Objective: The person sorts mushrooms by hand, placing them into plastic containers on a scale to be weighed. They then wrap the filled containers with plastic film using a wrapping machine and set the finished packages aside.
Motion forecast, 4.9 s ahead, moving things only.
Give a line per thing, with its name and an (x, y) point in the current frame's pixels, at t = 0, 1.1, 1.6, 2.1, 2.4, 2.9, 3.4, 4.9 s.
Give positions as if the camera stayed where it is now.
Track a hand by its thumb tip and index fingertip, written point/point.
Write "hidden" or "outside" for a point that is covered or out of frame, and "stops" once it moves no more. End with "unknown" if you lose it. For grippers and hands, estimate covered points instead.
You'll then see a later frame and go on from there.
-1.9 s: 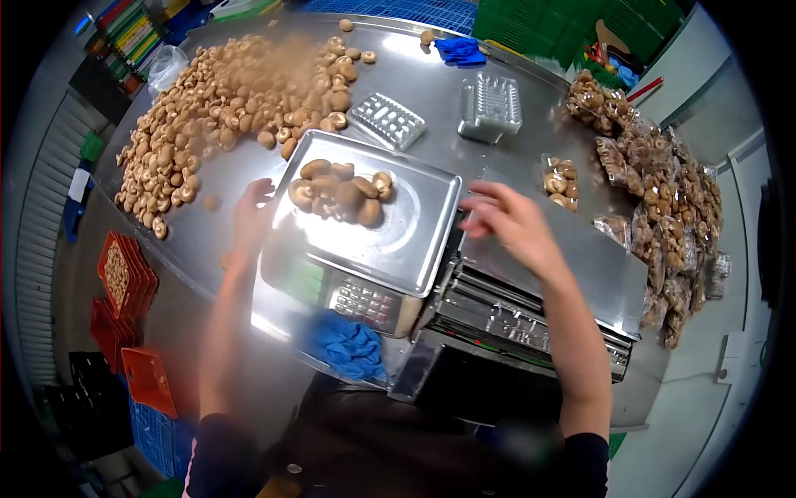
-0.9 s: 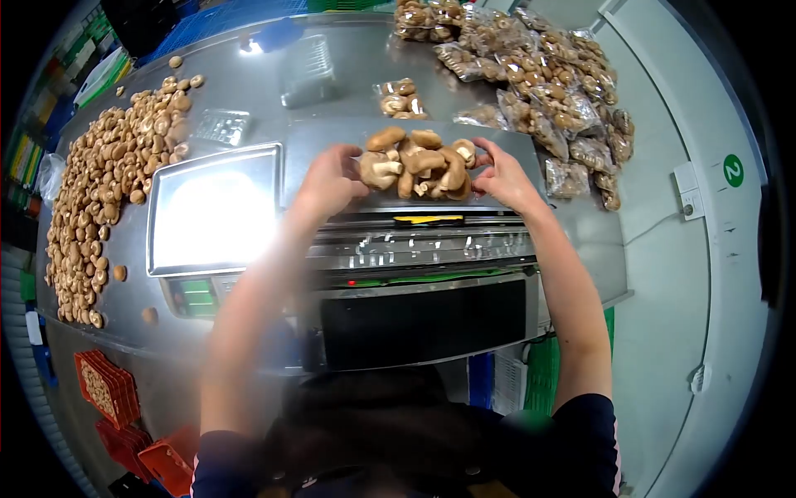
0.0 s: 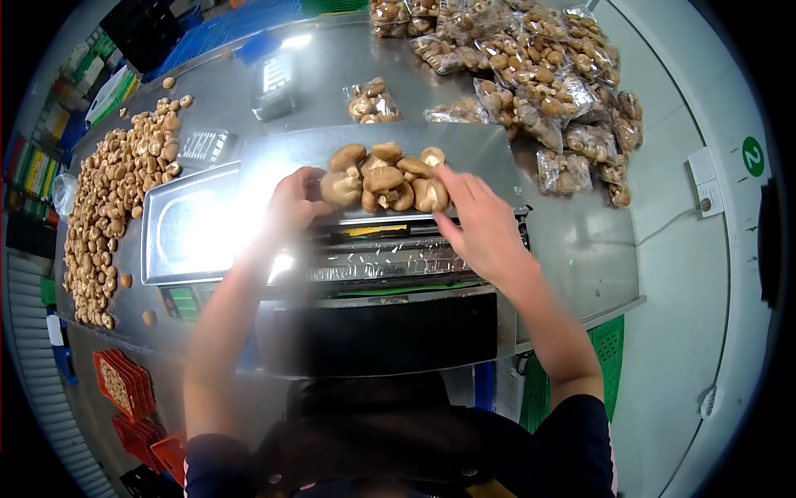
clear plastic tray of mushrooms: (383, 178) (379, 179) (381, 176) (382, 179) (382, 179) (382, 179) (389, 315) (355, 458)
clear plastic wrapping film: (386, 263) (386, 263) (386, 263) (386, 263) (384, 262) (381, 171) (392, 279) (415, 266)
left hand: (330, 208)/(328, 179) (365, 208)/(343, 123) (396, 211)/(389, 143) (274, 254)/(285, 216) (288, 265)/(311, 255) (308, 153)/(299, 115) (335, 318)/(317, 296) (369, 432)/(408, 438)
right hand: (440, 218)/(433, 180) (420, 186)/(419, 158) (399, 178)/(401, 143) (508, 239)/(493, 217) (484, 254)/(466, 245) (438, 145)/(454, 109) (454, 313)/(463, 290) (374, 402)/(367, 392)

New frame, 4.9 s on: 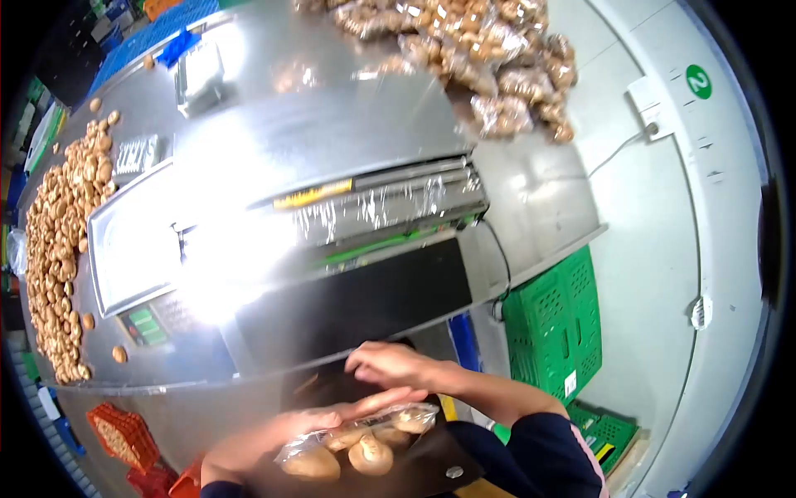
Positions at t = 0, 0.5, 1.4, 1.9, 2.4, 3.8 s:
clear plastic tray of mushrooms: (358, 442) (390, 234) hidden hidden hidden hidden
clear plastic tray of mushrooms: hidden hidden (140, 155) (140, 155) (135, 159) (102, 324)
left hand: (363, 406)/(407, 403) (269, 336)/(288, 333) (97, 376)/(88, 378) (68, 360)/(68, 363) (64, 314)/(54, 310) (100, 349)/(96, 343)
right hand: (359, 377)/(349, 368) (455, 199)/(438, 214) (103, 261)/(113, 271) (72, 218)/(70, 210) (127, 183)/(123, 143) (98, 330)/(89, 300)

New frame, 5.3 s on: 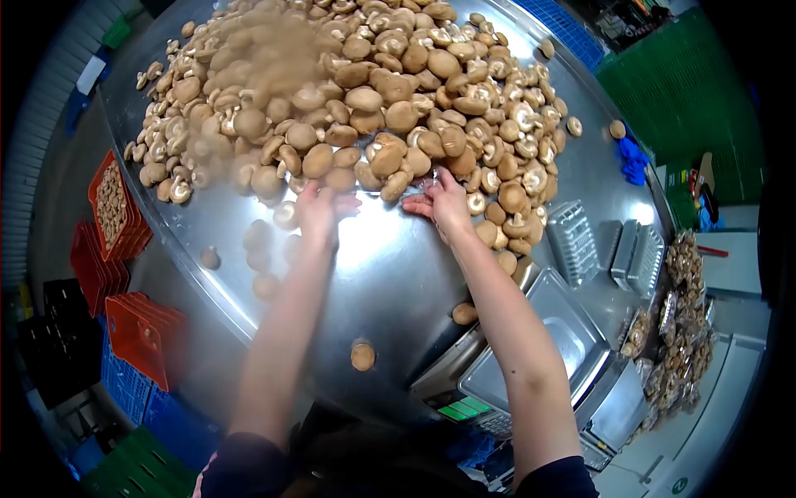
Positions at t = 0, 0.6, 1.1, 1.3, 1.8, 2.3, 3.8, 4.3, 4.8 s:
clear plastic tray of mushrooms: (371, 168) (484, 328) (539, 374) (539, 374) (545, 372) (546, 369) (550, 379) (538, 369) (603, 416)
left hand: (330, 188)/(331, 176) (422, 351)/(427, 331) (492, 385)/(487, 358) (541, 391)/(552, 357) (556, 387)/(577, 360) (552, 401)/(578, 360) (558, 380)/(570, 357) (505, 373)/(505, 348) (582, 419)/(592, 400)
right hand: (427, 186)/(427, 169) (521, 360)/(524, 330) (551, 397)/(557, 380) (545, 418)/(573, 398) (528, 399)/(580, 368) (522, 394)/(579, 363) (566, 382)/(577, 366) (581, 376)/(586, 360) (625, 428)/(632, 413)

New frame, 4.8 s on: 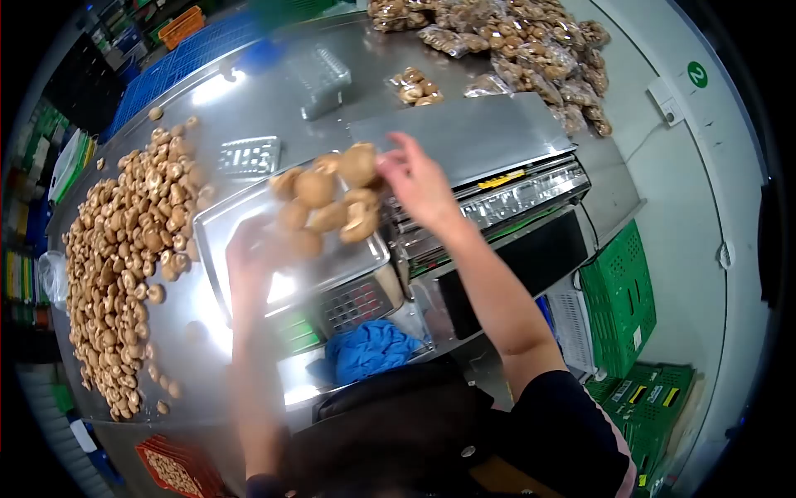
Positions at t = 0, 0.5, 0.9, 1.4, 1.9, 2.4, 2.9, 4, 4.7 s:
clear plastic tray of mushrooms: (327, 199) (490, 140) stops
clear plastic tray of mushrooms: hidden hidden (280, 132) (225, 163) (223, 169) (221, 170) (172, 363) (131, 336) (214, 281)
left hand: (282, 241)/(275, 219) (455, 163)/(442, 150) (421, 181)/(414, 166) (199, 325)/(199, 319) (223, 358)/(210, 344) (182, 342)/(166, 339) (166, 379)/(171, 371) (139, 359)/(137, 357) (203, 323)/(201, 310)
right hand: (380, 159)/(394, 138) (525, 115)/(521, 112) (532, 94)/(526, 91) (254, 164)/(249, 137) (250, 185)/(240, 146) (245, 173)/(239, 142) (163, 329)/(160, 327) (142, 314)/(140, 312) (262, 260)/(250, 247)

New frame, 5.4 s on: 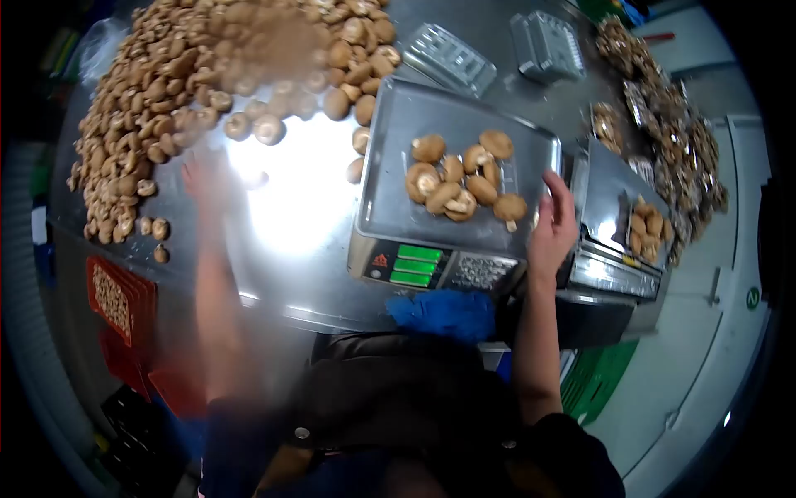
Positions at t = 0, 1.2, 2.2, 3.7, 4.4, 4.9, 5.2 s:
clear plastic tray of mushrooms: (463, 178) (460, 177) (472, 182) (491, 173) (477, 177) stops
left hand: (222, 158)/(205, 141) (352, 239)/(321, 196) (464, 202)/(464, 158) (514, 194)/(526, 157) (646, 216)/(652, 197) (645, 218)/(655, 212) (647, 221)/(652, 216)
right hand: (544, 196)/(545, 178) (471, 210)/(482, 183) (528, 183)/(529, 160) (527, 219)/(553, 184) (657, 238)/(669, 222) stops

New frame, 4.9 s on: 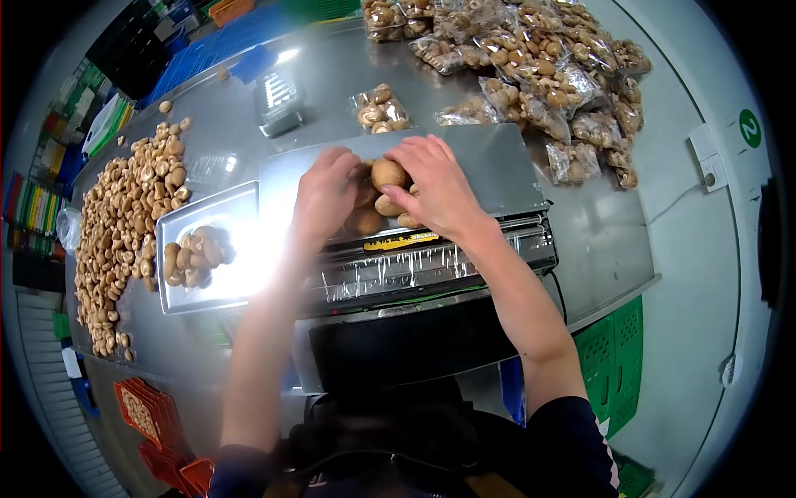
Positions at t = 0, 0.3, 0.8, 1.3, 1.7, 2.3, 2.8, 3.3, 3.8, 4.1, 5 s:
clear plastic tray of mushrooms: (383, 194) (382, 197) (397, 190) (397, 190) (398, 191) (408, 342) (382, 411) (385, 484) (365, 432) (371, 314) (277, 228)
clear plastic wrapping film: (404, 269) (404, 269) (404, 269) (402, 277) (396, 198) (412, 323) hidden hidden hidden hidden hidden
left hand: (349, 181)/(354, 163) (346, 184)/(356, 171) (281, 261)/(294, 232) (247, 305)/(261, 306) (343, 180)/(325, 159) (341, 330)/(341, 338) (326, 394)/(323, 406) (372, 473)/(404, 436) (364, 397)/(394, 387) (303, 364)/(329, 349) (248, 319)/(249, 266)
right hand: (391, 189)/(394, 156) (392, 189)/(392, 156) (506, 226)/(495, 204) (553, 257)/(540, 252) (452, 149)/(454, 140) (473, 312)/(474, 315) (448, 385)/(450, 395) (377, 440)/(376, 437) (408, 404)/(384, 404) (429, 258)/(413, 270) (325, 230)/(309, 213)

